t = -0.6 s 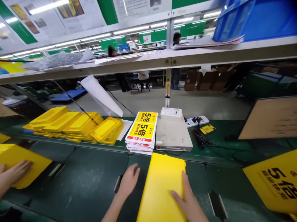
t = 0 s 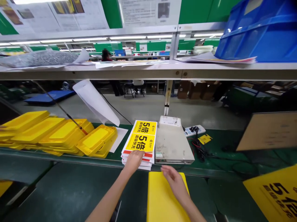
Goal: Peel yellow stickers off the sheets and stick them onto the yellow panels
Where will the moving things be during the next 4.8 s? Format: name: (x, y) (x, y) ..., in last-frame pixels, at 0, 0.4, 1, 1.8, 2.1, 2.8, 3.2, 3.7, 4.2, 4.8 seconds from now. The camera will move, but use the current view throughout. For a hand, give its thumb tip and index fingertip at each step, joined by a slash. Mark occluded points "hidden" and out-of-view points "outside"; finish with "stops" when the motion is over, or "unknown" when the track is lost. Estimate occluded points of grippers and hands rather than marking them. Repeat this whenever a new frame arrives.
yellow printed sticker: (141, 142) (142, 146) (143, 146) (86, 142) (124, 192) (188, 212) (178, 214) (175, 221) stops
left hand: (142, 154)/(145, 154) (148, 157)/(149, 153) (152, 154)/(155, 151) (64, 149)/(62, 149) (109, 216)/(113, 197) outside/(148, 204) outside outside outside outside
right hand: (165, 171)/(163, 168) (151, 153)/(151, 153) (154, 152)/(153, 153) (161, 148)/(161, 149) outside/(140, 194) outside outside outside outside outside/(200, 220)

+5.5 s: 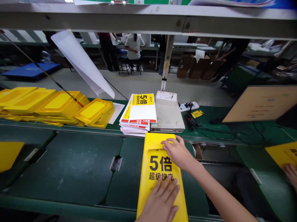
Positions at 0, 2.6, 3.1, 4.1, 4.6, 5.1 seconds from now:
yellow plastic housing: (161, 178) (149, 148) (153, 155) stops
white backing sheet with red strip: (143, 108) (146, 110) (171, 127) (176, 125) stops
yellow printed sticker: (143, 99) (140, 108) (153, 127) (157, 124) (157, 122) (157, 122)
left hand: (175, 207)/(182, 190) (149, 123)/(151, 125) (154, 136)/(154, 131) (150, 135)/(153, 135) (154, 137)/(155, 136) (154, 138)/(155, 136)
right hand: (167, 146)/(162, 144) (155, 141)/(154, 138) (161, 132)/(163, 128) (160, 137)/(160, 137) stops

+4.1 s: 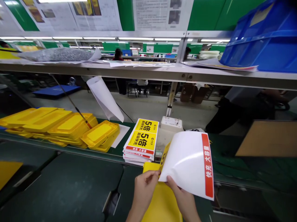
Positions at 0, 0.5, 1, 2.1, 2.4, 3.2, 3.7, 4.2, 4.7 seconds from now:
white backing sheet with red strip: (187, 162) (186, 163) (189, 164) (174, 148) (174, 148) (174, 153) stops
yellow printed sticker: (164, 155) (165, 153) (165, 152) (108, 171) (122, 184) (135, 184) (166, 200) (162, 216) (162, 216)
left hand: (159, 172)/(162, 172) (163, 176)/(163, 174) (163, 177)/(163, 174) (114, 174)/(112, 172) (120, 184)/(122, 182) (166, 219)/(174, 217) (150, 203)/(146, 200) (144, 215)/(142, 213) (145, 213)/(143, 209)
right hand: (169, 176)/(168, 175) (171, 176)/(169, 173) (171, 175)/(167, 175) (181, 154)/(179, 155) (178, 158)/(177, 159) (175, 180)/(165, 170) (191, 220)/(185, 208) outside/(185, 210) outside/(180, 219)

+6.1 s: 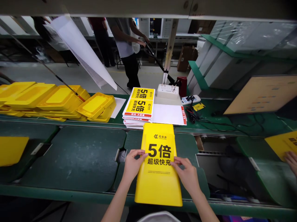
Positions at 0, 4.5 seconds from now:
yellow plastic housing: (159, 164) (170, 154)
left hand: (147, 154)/(145, 153) (152, 145)/(144, 135)
right hand: (174, 163)/(174, 159) (230, 158)/(219, 167)

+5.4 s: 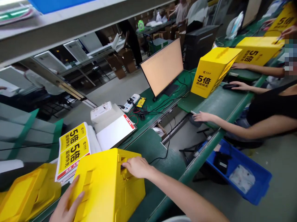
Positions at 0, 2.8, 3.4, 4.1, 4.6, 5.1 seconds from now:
white backing sheet with red strip: (73, 151) (73, 151) (73, 151) (73, 158) (69, 160) (64, 160)
yellow printed sticker: (74, 156) (74, 156) (74, 156) (76, 162) (72, 164) (67, 165)

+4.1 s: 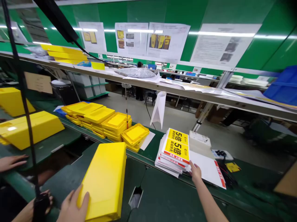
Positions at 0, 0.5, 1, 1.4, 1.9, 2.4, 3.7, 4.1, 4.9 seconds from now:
yellow plastic housing: (104, 180) (107, 168) stops
yellow printed sticker: (176, 150) (178, 150) (178, 148) (177, 149) (177, 149) (174, 148) (104, 169) (106, 170) (107, 169)
left hand: (85, 191)/(79, 186) (175, 168)/(179, 164) (191, 156)/(193, 158) (191, 155)/(191, 154) (186, 150)/(186, 152) (176, 139)/(177, 139) (83, 174)/(85, 169) (88, 172)/(89, 169) (90, 170)/(90, 169)
right hand: (190, 159)/(192, 162) (193, 159)/(192, 161) (192, 156)/(189, 156) (193, 158)/(190, 159) (192, 157)/(189, 157) (195, 158)/(193, 159) (106, 170)/(109, 171) (107, 173)/(110, 173) (108, 170)/(111, 172)

